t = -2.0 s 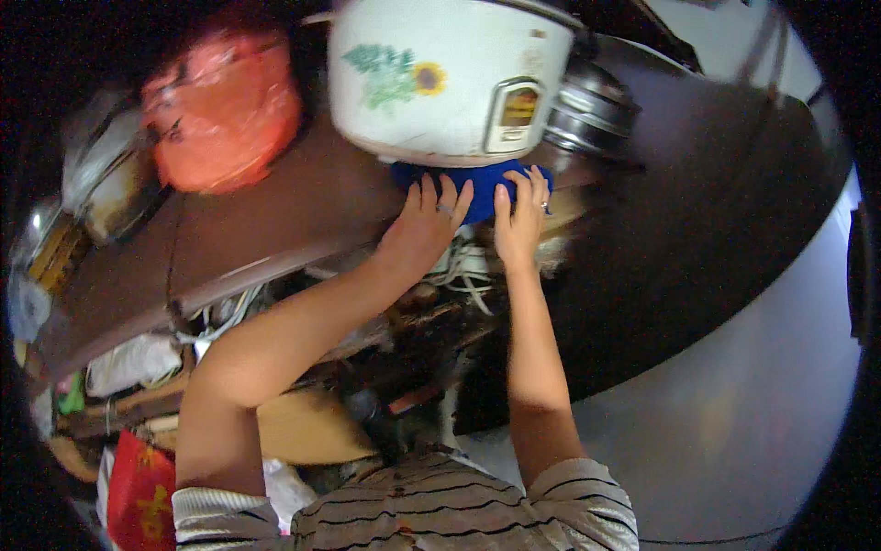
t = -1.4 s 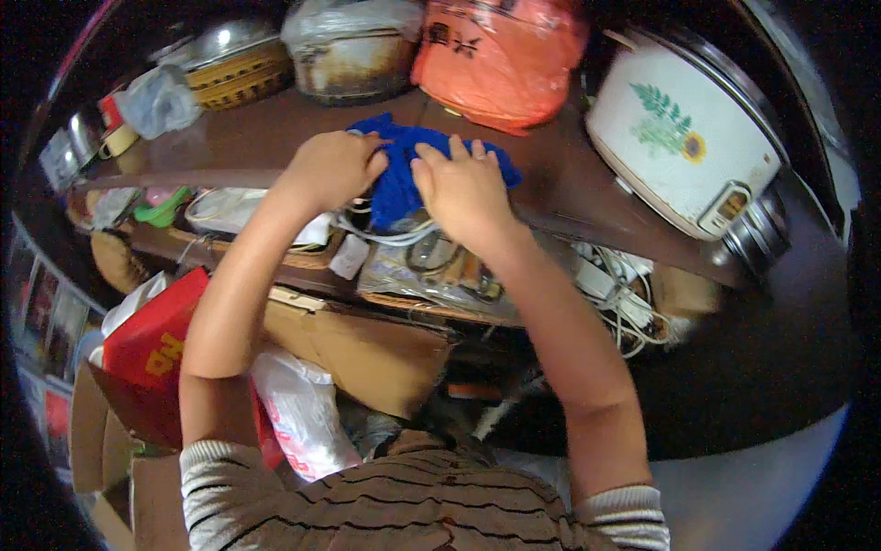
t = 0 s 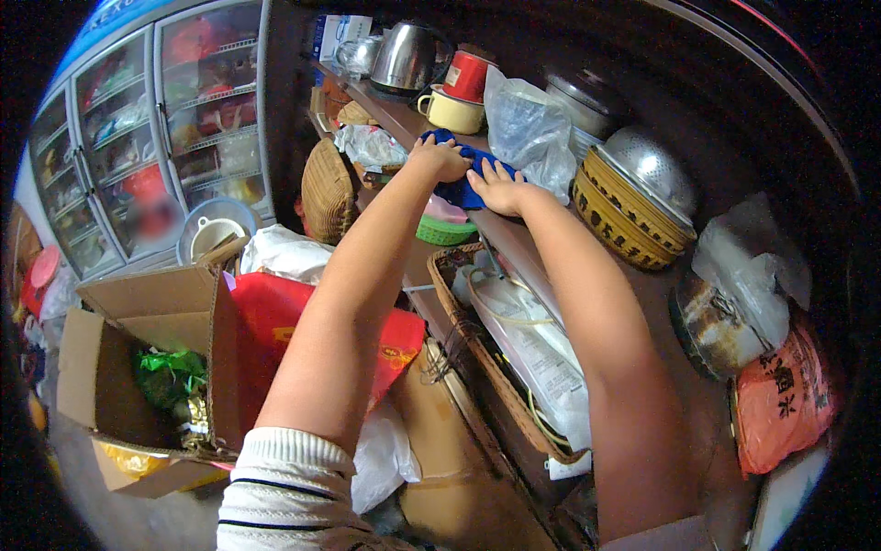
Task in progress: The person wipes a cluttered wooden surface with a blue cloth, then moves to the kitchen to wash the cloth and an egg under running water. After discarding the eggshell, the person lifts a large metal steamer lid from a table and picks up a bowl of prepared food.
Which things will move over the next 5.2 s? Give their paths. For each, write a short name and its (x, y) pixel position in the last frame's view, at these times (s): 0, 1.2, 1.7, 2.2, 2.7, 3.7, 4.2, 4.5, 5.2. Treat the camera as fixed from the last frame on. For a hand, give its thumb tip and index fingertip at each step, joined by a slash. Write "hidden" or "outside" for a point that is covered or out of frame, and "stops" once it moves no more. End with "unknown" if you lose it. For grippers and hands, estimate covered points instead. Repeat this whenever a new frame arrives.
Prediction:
blue cloth: (463, 176) (608, 277) (666, 412) (525, 222) (679, 466) hidden outside (704, 506) (674, 424)
left hand: (469, 166)/(463, 149) (610, 280)/(596, 252) (627, 445)/(667, 409) (503, 236)/(507, 199) (665, 458)/(688, 441) unknown

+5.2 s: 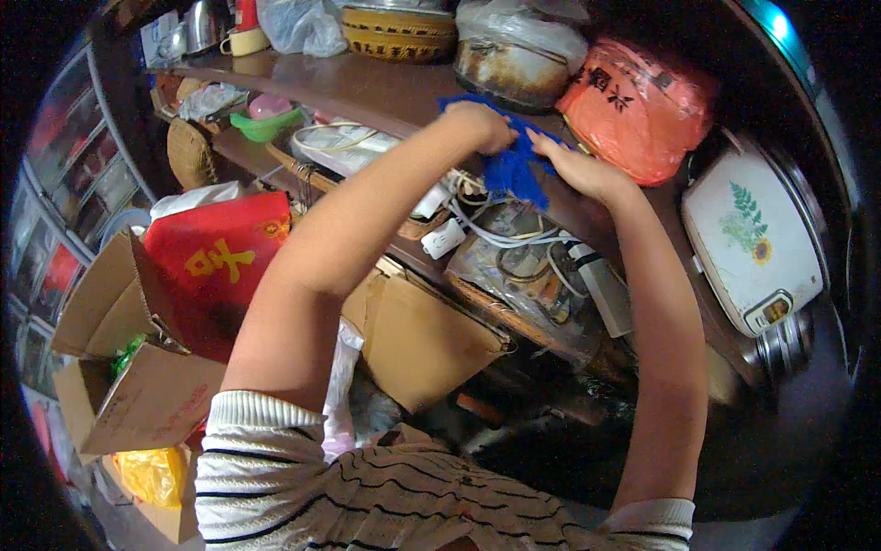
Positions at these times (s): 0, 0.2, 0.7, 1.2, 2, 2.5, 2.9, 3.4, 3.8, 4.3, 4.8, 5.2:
blue cloth: (512, 158) (431, 116) (419, 117) (375, 100) (282, 73) (465, 127) (599, 214) (412, 217) (361, 168) (331, 160) (341, 157) (332, 150)
left hand: (516, 136)/(508, 127) (398, 123)/(424, 93) (420, 130)/(411, 108) (373, 114)/(365, 93) (281, 80)/(276, 68) (478, 158)/(473, 135) (618, 254)/(625, 233) (429, 207)/(414, 180) (398, 175)/(393, 158) (333, 170)/(339, 156) (337, 165)/(346, 157) (332, 134)/(328, 134)
right hand: (537, 141)/(527, 131) (420, 111)/(437, 93) (423, 152)/(440, 134) (354, 143)/(387, 88) (272, 83)/(299, 71) (484, 169)/(498, 140) (634, 270)/(645, 248) (438, 229)/(424, 198) (394, 227)/(419, 197) (384, 239)/(409, 202) (367, 209)/(396, 179) (343, 155)/(330, 131)

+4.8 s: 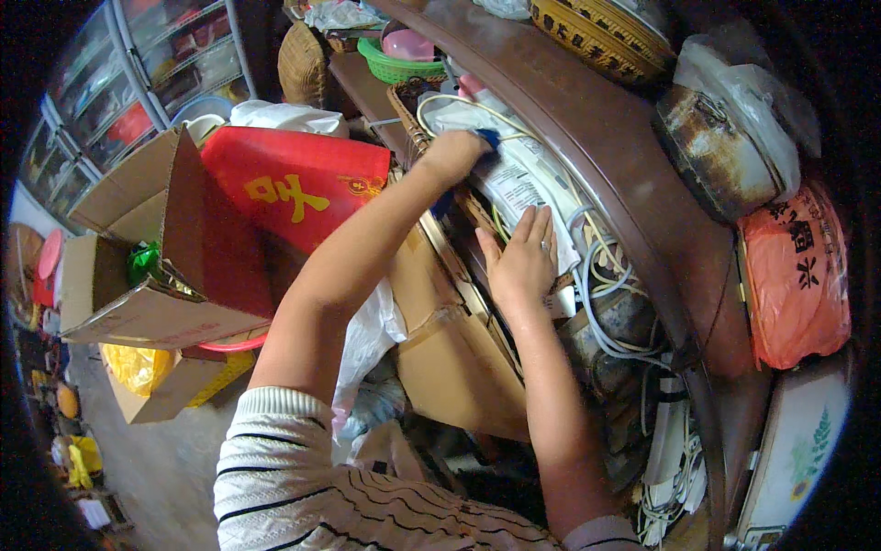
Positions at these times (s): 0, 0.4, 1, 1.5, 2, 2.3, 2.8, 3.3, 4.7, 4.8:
blue cloth: (479, 146) (473, 134) (531, 202) (531, 229) (542, 211) (527, 209) (524, 301) (562, 348) (655, 449) (652, 442)
left hand: (472, 153)/(484, 148) (481, 117)/(475, 113) (507, 216)/(529, 207) (512, 238)/(523, 233) (560, 220)/(579, 203) (503, 210)/(515, 199) (500, 306)/(534, 291) (539, 338)/(570, 337) (642, 434)/(659, 435) (652, 400)/(660, 396)
right hand: (487, 229)/(535, 209) (484, 147)/(480, 112) (541, 237)/(535, 216) (531, 258)/(530, 246) (586, 227)/(588, 231) (515, 246)/(518, 223) (527, 313)/(536, 307) (563, 367)/(570, 355) (640, 451)/(656, 439) (646, 425)/(657, 406)

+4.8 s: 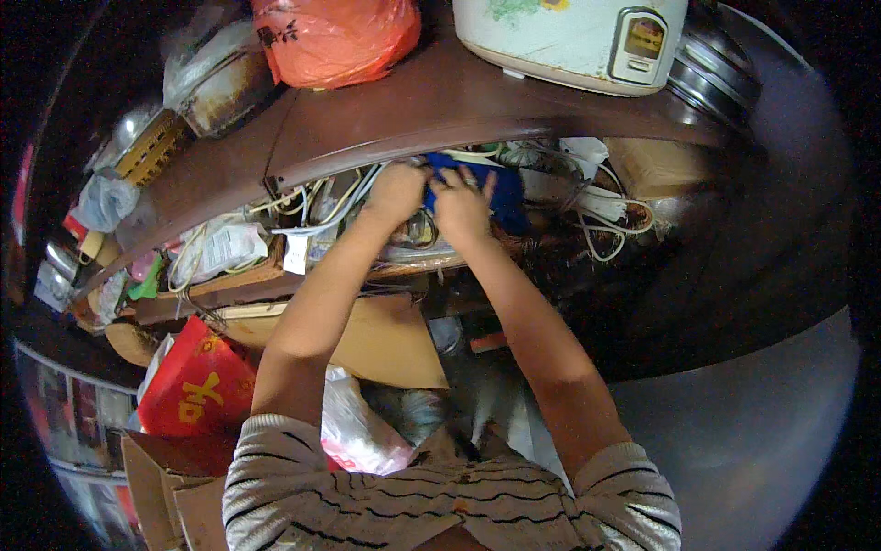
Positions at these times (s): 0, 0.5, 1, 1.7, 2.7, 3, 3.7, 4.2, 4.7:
blue cloth: (475, 190) (469, 179) (476, 175) (488, 234) (485, 290) (480, 293) (543, 283) (467, 295) (557, 279)
left hand: (419, 185)/(427, 174) (436, 191)/(457, 160) (460, 189)/(469, 176) (472, 243)/(474, 234) (468, 301)/(473, 290) (470, 307)/(472, 296) (526, 293)/(534, 283) (454, 305)/(452, 291) (550, 288)/(555, 274)
right hand: (445, 195)/(436, 178) (475, 200)/(473, 171) (487, 206)/(480, 188) (502, 255)/(494, 235) (498, 301)/(490, 288) (486, 301)/(479, 292) (542, 285)/(547, 272) (460, 306)/(459, 300) (567, 270)/(570, 268)

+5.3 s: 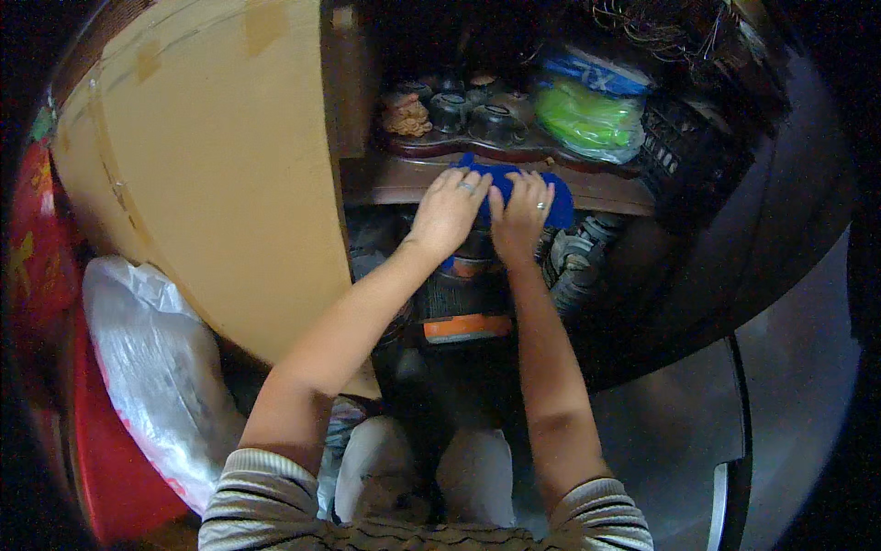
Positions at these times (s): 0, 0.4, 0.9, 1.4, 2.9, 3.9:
blue cloth: (504, 190) (490, 137) (493, 156) (495, 150) (561, 184) (485, 178)
left hand: (475, 199)/(485, 176) (478, 110)/(487, 94) (486, 115)/(492, 108) (482, 103)/(487, 97) (549, 204)/(563, 188) (510, 202)/(513, 193)
right hand: (494, 188)/(513, 175) (505, 103)/(510, 85) (499, 130)/(501, 108) (502, 109)/(502, 96) (575, 199)/(576, 182) (522, 218)/(529, 205)

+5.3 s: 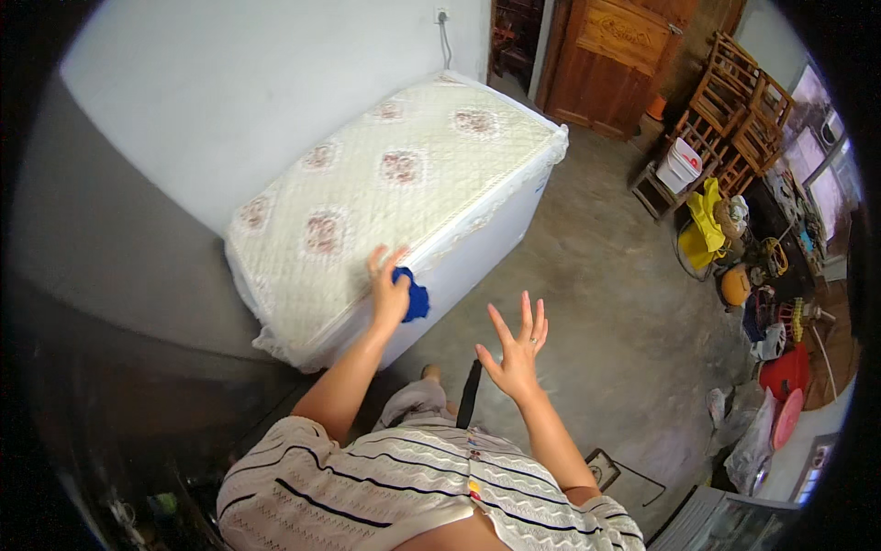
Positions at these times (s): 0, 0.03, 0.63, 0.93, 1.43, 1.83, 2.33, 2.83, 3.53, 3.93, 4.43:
blue cloth: (412, 295) (412, 285) (553, 173) (599, 129) (574, 76) (571, 47) (510, 10) outside outside outside outside
left hand: (399, 275)/(398, 245) (400, 263)/(392, 228) (551, 157)/(538, 145) (591, 117)/(580, 121) (510, 59)/(498, 48) (460, 25)/(445, 21) (439, 48)/(434, 49) (443, 27)/(432, 27) (374, 4)/(365, 1) outside (308, 1)/outside
right hand: (480, 345)/(492, 307) (487, 338)/(502, 298) (587, 199)/(599, 175) (604, 137)/(603, 114) (581, 78)/(568, 67) (573, 45)/(560, 31) (508, 13)/outside outside outside outside outside

